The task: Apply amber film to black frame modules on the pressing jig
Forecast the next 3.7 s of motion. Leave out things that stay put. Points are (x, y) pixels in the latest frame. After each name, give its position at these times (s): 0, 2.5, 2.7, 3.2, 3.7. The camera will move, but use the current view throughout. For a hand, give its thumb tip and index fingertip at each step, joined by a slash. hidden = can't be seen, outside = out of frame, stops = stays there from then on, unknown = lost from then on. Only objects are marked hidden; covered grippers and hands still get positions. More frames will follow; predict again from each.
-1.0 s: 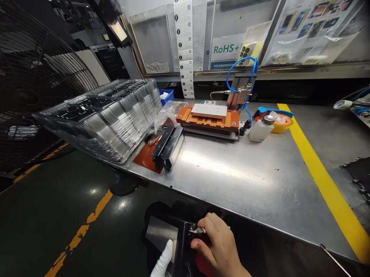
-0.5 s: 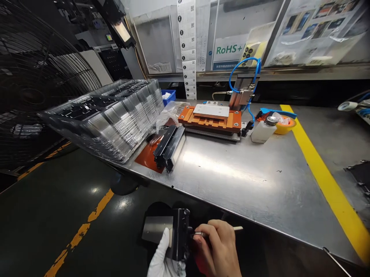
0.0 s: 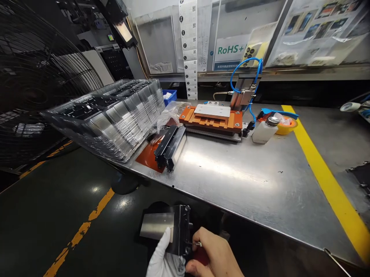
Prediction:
black frame module with grey panel: (165, 229) (142, 230) (142, 229) (144, 229) (153, 224)
metal utility knife: (199, 245) hidden (218, 234) (220, 232) (220, 229)
left hand: (162, 227)/(172, 220) (171, 239)/(168, 229) (173, 241)/(166, 228) (172, 242)/(168, 232) (172, 233)/(170, 237)
right hand: (190, 270)/(194, 253) (197, 233)/(187, 232) (190, 245)/(189, 223) (191, 240)/(196, 237) (183, 252)/(199, 242)

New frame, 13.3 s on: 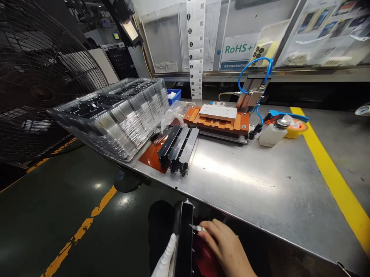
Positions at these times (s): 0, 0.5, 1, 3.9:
black frame module with grey panel: (184, 240) (177, 243) (170, 247) (150, 218)
metal utility knife: (201, 229) (200, 226) (197, 237) (190, 241)
right hand: (200, 234)/(198, 231) (199, 230)/(198, 228) (198, 238)/(195, 250) (196, 242)/(189, 226)

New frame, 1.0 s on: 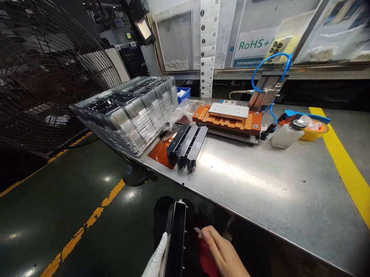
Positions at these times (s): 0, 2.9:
black frame module with grey panel: (175, 240) (157, 211)
left hand: (168, 238)/(176, 238) (143, 206)/(155, 197)
right hand: (202, 234)/(199, 246) (201, 238)/(194, 221)

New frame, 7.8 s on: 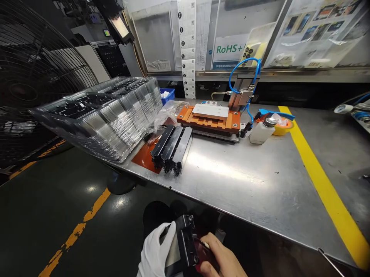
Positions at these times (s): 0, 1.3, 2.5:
black frame module with grey panel: (180, 248) (155, 241) (152, 243)
metal utility knife: (205, 245) (202, 256) (200, 259)
left hand: (173, 253)/(175, 222) (152, 246)/(175, 220) (150, 253)/(176, 228)
right hand: (201, 263)/(199, 261) (198, 235)/(186, 243) (196, 250)/(196, 271)

